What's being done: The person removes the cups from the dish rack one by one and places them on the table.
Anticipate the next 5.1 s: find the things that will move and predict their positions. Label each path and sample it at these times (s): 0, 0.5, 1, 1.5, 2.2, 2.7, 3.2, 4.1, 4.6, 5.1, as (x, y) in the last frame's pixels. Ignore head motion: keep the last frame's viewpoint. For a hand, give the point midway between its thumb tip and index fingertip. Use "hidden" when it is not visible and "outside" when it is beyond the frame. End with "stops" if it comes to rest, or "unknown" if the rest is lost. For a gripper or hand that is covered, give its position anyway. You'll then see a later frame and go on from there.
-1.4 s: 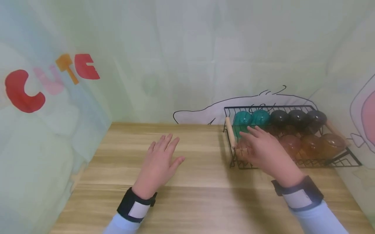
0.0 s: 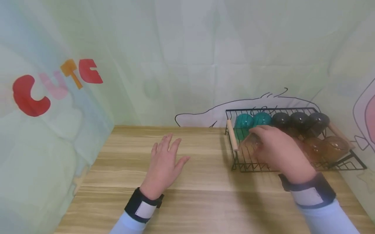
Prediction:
pink translucent cup: (251, 147) (244, 135) (219, 133) (211, 137) (208, 139) (205, 138) (179, 127) (137, 134) (129, 135) (130, 135)
left hand: (178, 148) (177, 142) (179, 136) (189, 136) (191, 133) (187, 132) (164, 121) (130, 128) (121, 130) (122, 131)
right hand: (244, 142) (234, 135) (218, 135) (208, 141) (204, 144) (204, 144) (217, 143) (222, 147) stops

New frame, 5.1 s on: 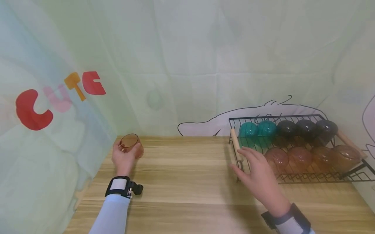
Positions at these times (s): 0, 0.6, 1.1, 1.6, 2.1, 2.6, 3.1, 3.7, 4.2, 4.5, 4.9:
pink translucent cup: (276, 160) (276, 160) (276, 160) (273, 165) (273, 164) (273, 164) (272, 159) (257, 147) (249, 146) (232, 148) (220, 153)
left hand: (124, 141) (125, 131) (164, 138) (193, 159) (198, 168) (198, 168) (196, 166) (192, 158) (189, 153) (189, 149) (192, 148)
right hand: (226, 157) (235, 150) (254, 150) (255, 154) (255, 155) (256, 158) (258, 153) (247, 142) (237, 143) (228, 147) (215, 152)

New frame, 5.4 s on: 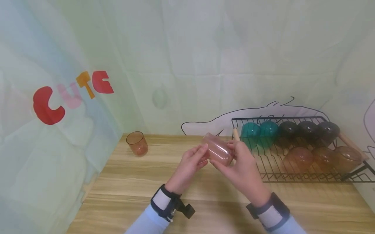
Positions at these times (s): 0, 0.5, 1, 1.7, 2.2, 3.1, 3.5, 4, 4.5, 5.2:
pink translucent cup: (218, 149) (216, 150) (216, 150) (197, 144) (174, 142) (158, 146) stops
left hand: (201, 146) (201, 147) (198, 144) (183, 139) (164, 138) (151, 142) (151, 141) (149, 142) (156, 137) (185, 147)
right hand: (212, 152) (210, 153) (210, 154) (221, 149) (225, 149) (217, 151) (217, 151) (218, 151) (234, 146) (269, 145)

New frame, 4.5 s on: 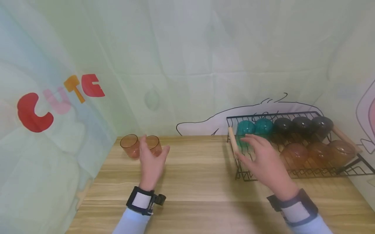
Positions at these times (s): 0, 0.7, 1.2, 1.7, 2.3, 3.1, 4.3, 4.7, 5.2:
pink translucent cup: (294, 155) (294, 155) (294, 155) (286, 158) (283, 156) (250, 139) (216, 145) (213, 146) (211, 146)
left hand: (151, 139) (180, 149) (191, 159) (195, 166) (197, 168) (187, 150) (195, 147) stops
right hand: (231, 146) (265, 143) (274, 147) (274, 152) (270, 154) (246, 139) (214, 145) (212, 148) (211, 149)

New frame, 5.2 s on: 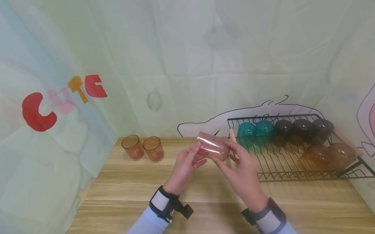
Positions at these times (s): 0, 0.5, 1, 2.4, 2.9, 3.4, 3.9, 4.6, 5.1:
pink translucent cup: (213, 146) (207, 145) (187, 141) (176, 148) stops
left hand: (196, 146) (190, 140) (176, 136) (169, 144) (167, 146) (171, 141) (188, 148) (197, 160) (196, 161)
right hand: (212, 149) (213, 151) (224, 148) (216, 152) (217, 151) (239, 143) (281, 139) (293, 151) (293, 153)

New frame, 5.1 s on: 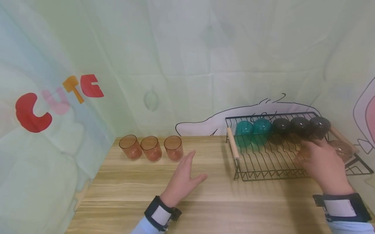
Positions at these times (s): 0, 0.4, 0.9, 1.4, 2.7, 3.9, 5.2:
amber translucent cup: (305, 157) (304, 156) (298, 150) (281, 135) (217, 145) (212, 146) (198, 147)
left hand: (194, 161) (194, 163) (193, 163) (191, 158) (198, 147) (194, 143) (191, 143)
right hand: (291, 151) (291, 152) (291, 144) (274, 133) (220, 145) (213, 150) (215, 152)

